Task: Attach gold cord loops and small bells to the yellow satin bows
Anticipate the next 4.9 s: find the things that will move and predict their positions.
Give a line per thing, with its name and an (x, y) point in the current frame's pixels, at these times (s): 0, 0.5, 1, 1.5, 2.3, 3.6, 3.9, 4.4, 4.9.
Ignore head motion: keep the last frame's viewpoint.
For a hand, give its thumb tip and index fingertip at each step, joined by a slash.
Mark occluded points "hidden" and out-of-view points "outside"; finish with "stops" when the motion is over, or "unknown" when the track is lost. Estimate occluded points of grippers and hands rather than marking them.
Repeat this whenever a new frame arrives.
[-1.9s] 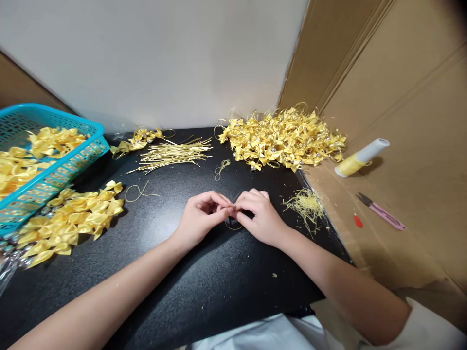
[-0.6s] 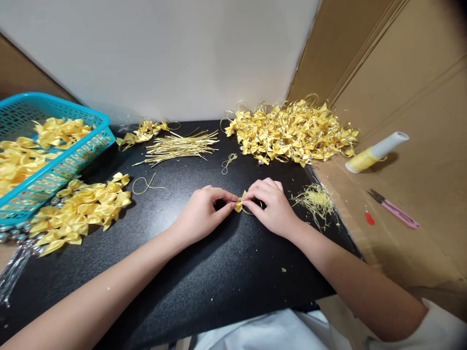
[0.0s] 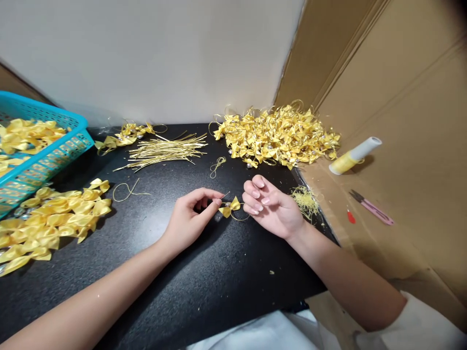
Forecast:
pink thread snips: (372, 208) (372, 208) (372, 208) (371, 207) (258, 210) (305, 200) (368, 197) (364, 205) (364, 205)
left hand: (221, 202)/(223, 201) (221, 204)/(223, 204) (218, 206)/(224, 209) (227, 204)/(230, 201) (230, 212)/(235, 199) (231, 215)/(238, 199) (231, 215)/(238, 197) stops
right hand: (261, 206)/(264, 190) (258, 215)/(267, 197) (307, 206)/(308, 205) (369, 207)/(371, 206) (259, 207)/(264, 214) (298, 199)/(297, 204) (358, 195)/(361, 202) (250, 209)/(246, 207) (258, 203)/(261, 215)

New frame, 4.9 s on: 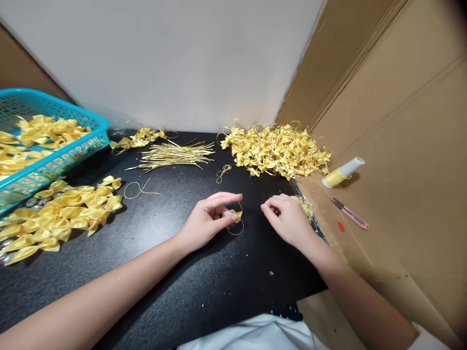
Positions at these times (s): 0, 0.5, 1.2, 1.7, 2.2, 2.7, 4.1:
left hand: (239, 217)/(244, 199) (239, 219)/(244, 202) (237, 217)/(244, 200) (238, 218)/(244, 202) (239, 214)/(238, 203) (236, 214)/(234, 205) (235, 214)/(232, 205)
right hand: (261, 208)/(263, 219) (246, 211)/(246, 220) (249, 212)/(251, 221) (241, 210)/(242, 216) (357, 211)/(363, 224) (344, 209)/(340, 215) (341, 202)/(338, 203)

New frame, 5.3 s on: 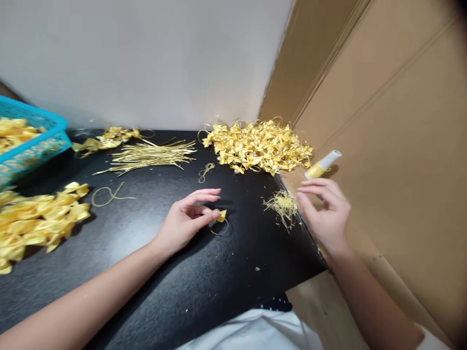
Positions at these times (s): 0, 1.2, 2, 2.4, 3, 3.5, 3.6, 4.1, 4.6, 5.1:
yellow satin bow with gold cord loop and bell: (220, 216) (218, 214) (218, 226) (218, 228) (215, 222) (214, 226) (215, 227) (214, 226) (211, 226) (209, 223)
left hand: (219, 215)/(217, 204) (219, 219)/(217, 204) (220, 220)/(216, 211) (219, 222)/(212, 224) (217, 213)/(203, 209) (218, 218)/(211, 216) (218, 219)/(212, 217) (216, 218)/(219, 217) (214, 216)/(217, 219) (214, 212)/(215, 216)
right hand: (297, 196)/(297, 195) (218, 214)/(220, 218) (226, 200)/(227, 207) (224, 208)/(224, 217) (222, 212)/(222, 218) (219, 218)/(219, 215) (218, 219)/(221, 216) stops

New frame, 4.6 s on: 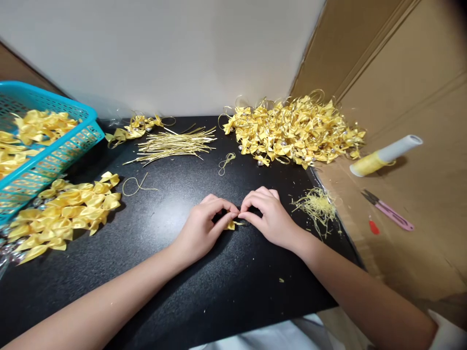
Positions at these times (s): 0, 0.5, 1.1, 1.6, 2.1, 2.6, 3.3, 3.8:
left hand: (234, 214)/(237, 217) (234, 210)/(235, 214) (235, 210)/(231, 210) (236, 210)/(232, 209) (237, 209)/(233, 208) (235, 207)/(228, 206) (236, 207)/(226, 199) (237, 206)/(225, 198)

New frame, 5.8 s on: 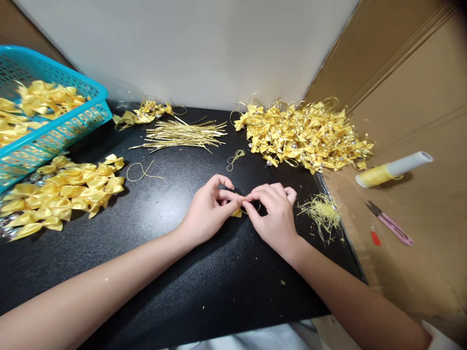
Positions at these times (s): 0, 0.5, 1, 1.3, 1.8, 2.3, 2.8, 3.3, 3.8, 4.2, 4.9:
left hand: (245, 201)/(230, 191) (245, 200)/(232, 190) (241, 202)/(230, 196) (238, 202)/(232, 201) (237, 203)/(238, 204) (242, 205)/(242, 207) (241, 204)/(246, 195) (241, 203)/(245, 199) (246, 201)/(248, 192) (243, 207)/(249, 197) (247, 203)/(247, 203)

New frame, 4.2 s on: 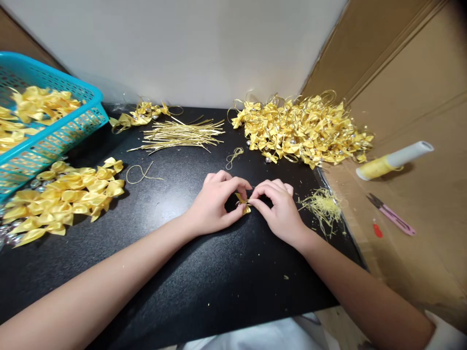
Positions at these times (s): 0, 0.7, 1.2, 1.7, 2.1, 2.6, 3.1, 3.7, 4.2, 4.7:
left hand: (244, 205)/(249, 194) (248, 200)/(247, 201) (243, 203)/(246, 200) (248, 203)/(247, 203) (244, 201)/(244, 203) (243, 202)/(246, 201) (245, 202)/(248, 202) (245, 200)/(244, 204) stops
right hand: (249, 198)/(252, 204) (249, 198)/(252, 203) (250, 198)/(253, 203) (249, 197)/(252, 204) (252, 196)/(254, 202) (253, 195)/(256, 201) (251, 195)/(254, 201) (254, 193)/(257, 199) (259, 197)/(259, 188) (251, 196)/(252, 202)

